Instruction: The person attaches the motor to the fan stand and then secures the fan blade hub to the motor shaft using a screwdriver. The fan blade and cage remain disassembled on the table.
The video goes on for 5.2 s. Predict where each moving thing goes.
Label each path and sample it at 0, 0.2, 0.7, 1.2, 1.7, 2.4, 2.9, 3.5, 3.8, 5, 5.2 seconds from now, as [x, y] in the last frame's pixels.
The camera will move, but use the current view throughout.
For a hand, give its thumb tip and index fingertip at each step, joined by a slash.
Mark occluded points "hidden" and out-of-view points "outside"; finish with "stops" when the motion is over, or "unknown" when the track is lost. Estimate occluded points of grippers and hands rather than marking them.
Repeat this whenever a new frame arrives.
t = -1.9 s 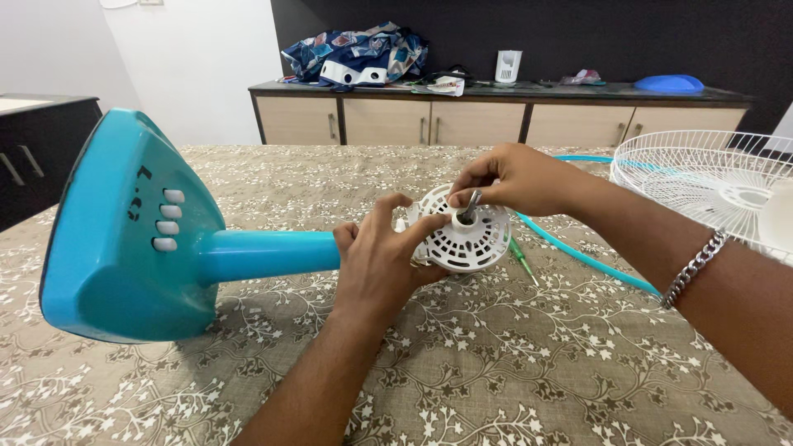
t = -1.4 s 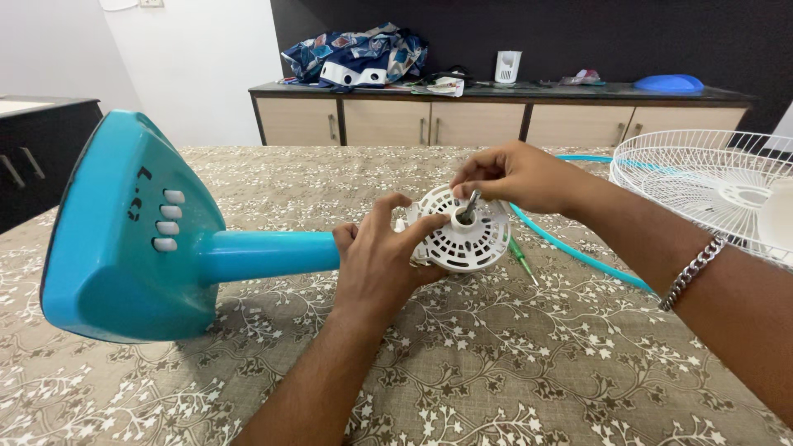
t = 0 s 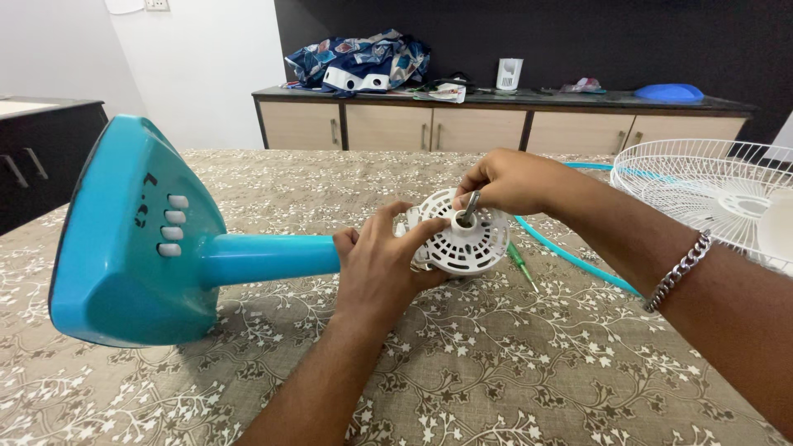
right hand: [457, 208]/[462, 205] [457, 208]/[462, 204] [461, 208]/[460, 203] [467, 202]/[459, 199] [461, 200]/[457, 198] [468, 206]/[459, 200] [466, 200]/[457, 195] [466, 186]/[462, 177] [473, 190]/[461, 183] [470, 206]/[461, 203] [469, 208]/[460, 201]

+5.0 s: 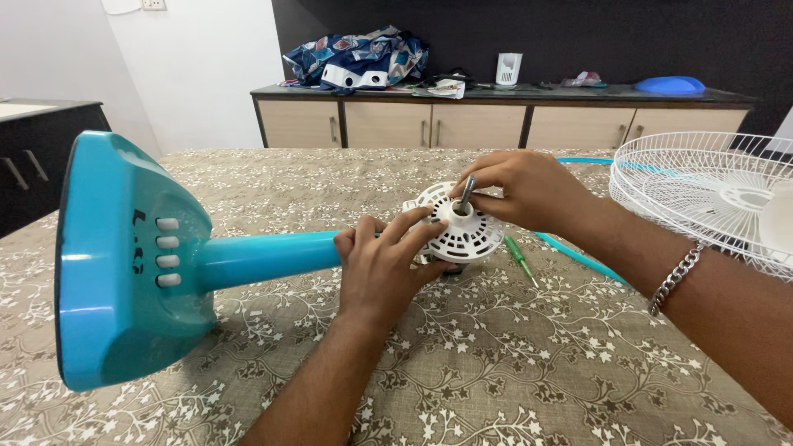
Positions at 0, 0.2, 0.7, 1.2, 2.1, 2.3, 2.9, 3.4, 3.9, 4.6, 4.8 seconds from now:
left hand: [451, 276]/[440, 228] [449, 274]/[442, 228] [450, 271]/[445, 227] [449, 272]/[444, 227] [451, 272]/[444, 226] [448, 271]/[450, 237] [437, 269]/[445, 238] [440, 269]/[446, 235] [448, 284]/[435, 228] [464, 287]/[450, 191] [463, 289]/[448, 193]
right hand: [467, 203]/[458, 199] [466, 204]/[457, 198] [469, 199]/[453, 190] [466, 194]/[446, 185] [463, 202]/[456, 193] [467, 203]/[455, 193] [488, 171]/[472, 154] [449, 273]/[439, 230] [459, 270]/[461, 227] [462, 269]/[464, 237] [467, 271]/[464, 244]

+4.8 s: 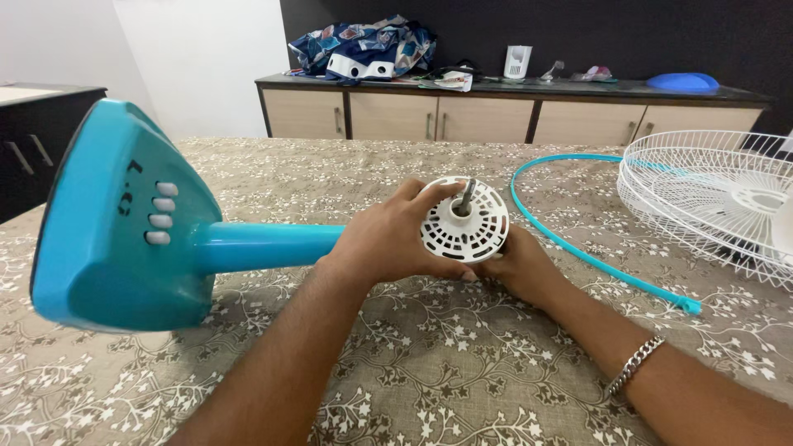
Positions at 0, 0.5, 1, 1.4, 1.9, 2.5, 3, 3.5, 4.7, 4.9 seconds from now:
small metal screw: hidden hidden hidden hidden hidden hidden [485, 183] [467, 235] [463, 240] [462, 241]
right hand: [472, 267]/[470, 239] [475, 262]/[468, 236] [472, 265]/[471, 228] [510, 232]/[510, 174] [474, 202]/[463, 187] [466, 201]/[453, 189] [493, 187]/[487, 189] [470, 237]/[468, 233] [470, 247]/[476, 233] [468, 255]/[466, 233]

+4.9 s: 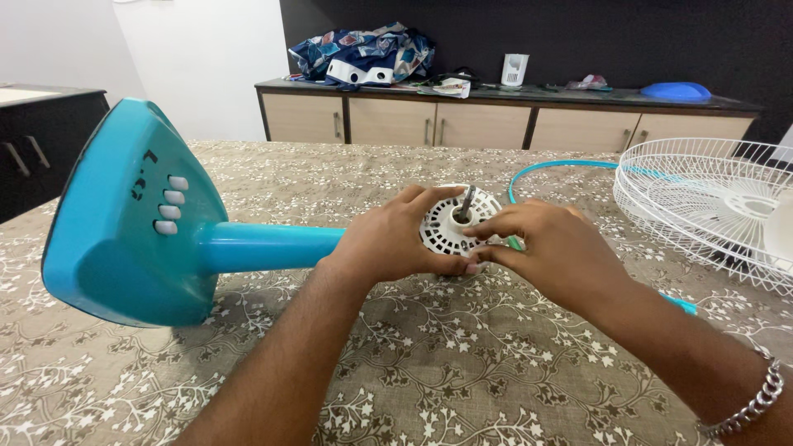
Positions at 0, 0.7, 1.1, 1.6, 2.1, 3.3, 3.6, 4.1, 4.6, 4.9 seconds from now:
right hand: [471, 259]/[468, 237] [470, 257]/[472, 238] [468, 257]/[474, 242] [470, 254]/[471, 239] [469, 253]/[475, 240] [471, 256]/[473, 244] [471, 258]/[473, 241] [471, 256]/[475, 243] [595, 216]/[594, 207] [598, 258]/[596, 244]

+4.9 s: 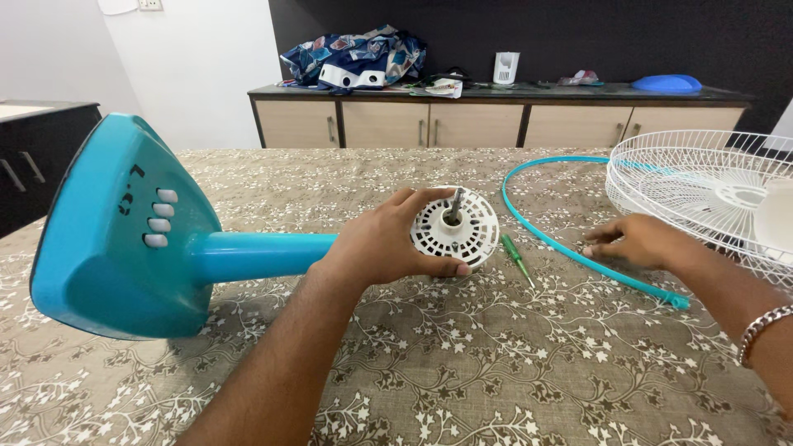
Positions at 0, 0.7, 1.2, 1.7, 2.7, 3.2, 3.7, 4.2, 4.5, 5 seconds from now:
small metal screw: hidden [600, 240] [516, 174] [456, 190] [447, 200] stops
left hand: [467, 283]/[448, 194] [466, 283]/[448, 193] [466, 283]/[448, 195] [464, 284]/[444, 192] [463, 284]/[434, 191] stops
right hand: [589, 253]/[586, 239] [606, 245]/[605, 246] [526, 173]/[521, 178] [467, 198]/[459, 190] [462, 209]/[449, 193] [459, 211]/[445, 200] [458, 214]/[441, 207] [458, 208]/[442, 200] stops

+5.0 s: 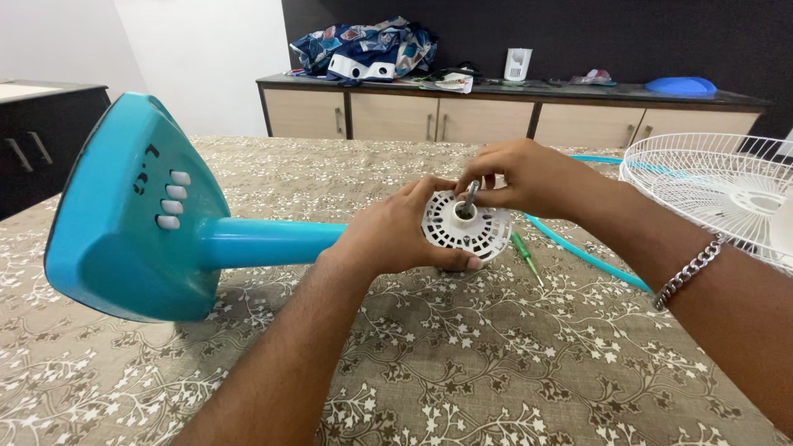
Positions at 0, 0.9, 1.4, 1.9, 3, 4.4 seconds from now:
green screwdriver: [527, 258] [530, 252] [537, 157] [507, 197] [499, 201] [485, 201]
right hand: [470, 204]/[459, 195] [518, 242]/[524, 231] [553, 153]/[541, 142] [512, 188]/[509, 179] [497, 204]/[498, 185] [482, 193]/[470, 166]

